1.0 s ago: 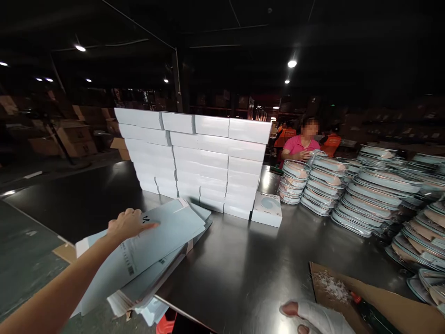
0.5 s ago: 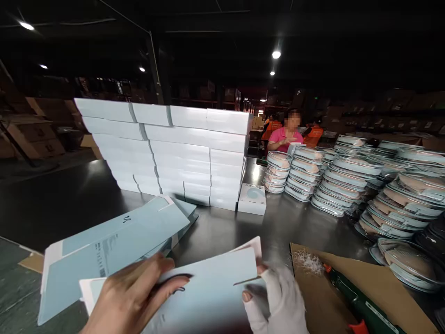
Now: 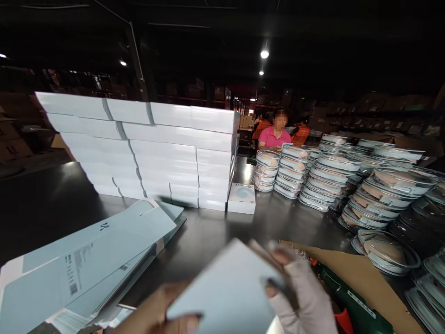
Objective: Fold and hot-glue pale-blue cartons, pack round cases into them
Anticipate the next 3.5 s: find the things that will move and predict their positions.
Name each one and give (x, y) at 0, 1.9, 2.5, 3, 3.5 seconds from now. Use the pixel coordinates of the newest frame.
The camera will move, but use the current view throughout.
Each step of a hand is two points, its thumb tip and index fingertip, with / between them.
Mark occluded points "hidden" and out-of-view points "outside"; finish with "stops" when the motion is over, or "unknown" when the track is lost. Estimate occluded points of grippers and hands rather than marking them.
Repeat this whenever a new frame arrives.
pale-blue carton: (226, 295) (224, 310) (230, 317) outside outside
green hot glue gun: (348, 299) hidden hidden (345, 302) (329, 292)
left hand: (200, 291)/(211, 272) outside/(227, 294) outside/(217, 297) outside/(213, 311) outside/(209, 303)

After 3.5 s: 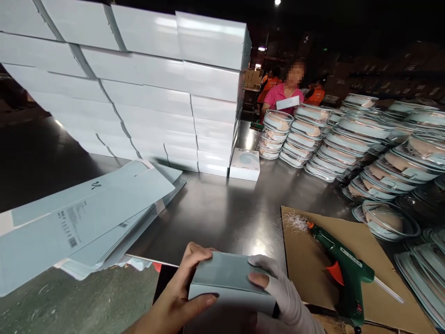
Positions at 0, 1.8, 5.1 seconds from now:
pale-blue carton: (229, 292) (213, 260) (251, 242)
left hand: (214, 291)/(214, 261) (183, 232)/(202, 233) (231, 254)/(239, 227)
right hand: (252, 321)/(252, 274) (409, 294)/(415, 281) (340, 258)/(345, 235)

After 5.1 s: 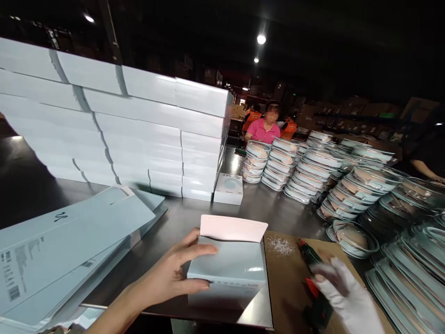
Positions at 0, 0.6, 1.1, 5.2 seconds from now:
pale-blue carton: (229, 269) (227, 271) (242, 270) (232, 181)
pale-blue carton: (52, 246) (52, 246) (52, 246) (216, 305)
left hand: (209, 285)/(218, 255) (212, 281)/(220, 271) (197, 243)/(203, 229) (209, 328)/(217, 291)
right hand: (312, 277)/(316, 254) (248, 292)/(240, 271) (258, 299)/(253, 263) unknown

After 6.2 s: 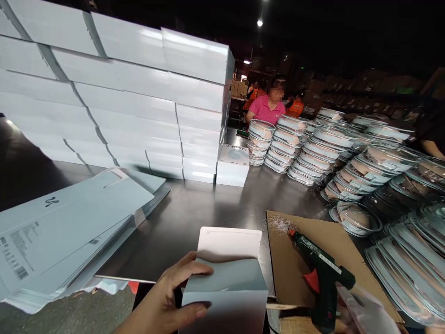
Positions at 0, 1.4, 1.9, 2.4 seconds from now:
pale-blue carton: (226, 288) (248, 300) (225, 286) (205, 275)
right hand: (333, 269)/(332, 281) (302, 308)/(298, 325) outside unknown

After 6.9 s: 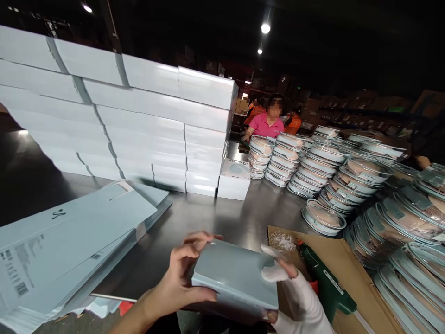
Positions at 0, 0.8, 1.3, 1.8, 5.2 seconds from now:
pale-blue carton: (235, 280) (256, 241) (238, 162) stops
pale-blue carton: (49, 243) (49, 243) (49, 243) (31, 261) (216, 297)
left hand: (210, 294)/(207, 254) (204, 246)/(202, 222) (95, 198)/(68, 195) (75, 203)/(42, 214) (212, 326)/(217, 279)

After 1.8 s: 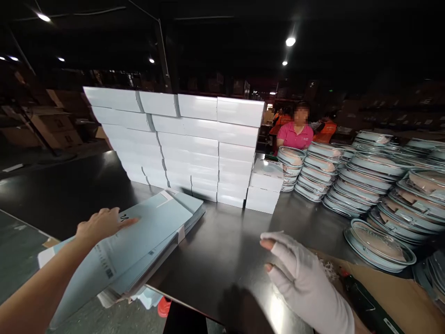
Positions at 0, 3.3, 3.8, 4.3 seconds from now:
pale-blue carton: (111, 250) (249, 321) (256, 328) outside
green hot glue gun: (369, 308) hidden hidden outside
left hand: (139, 208)/(120, 214) outside/(249, 300) outside/(238, 299) outside/(228, 315)

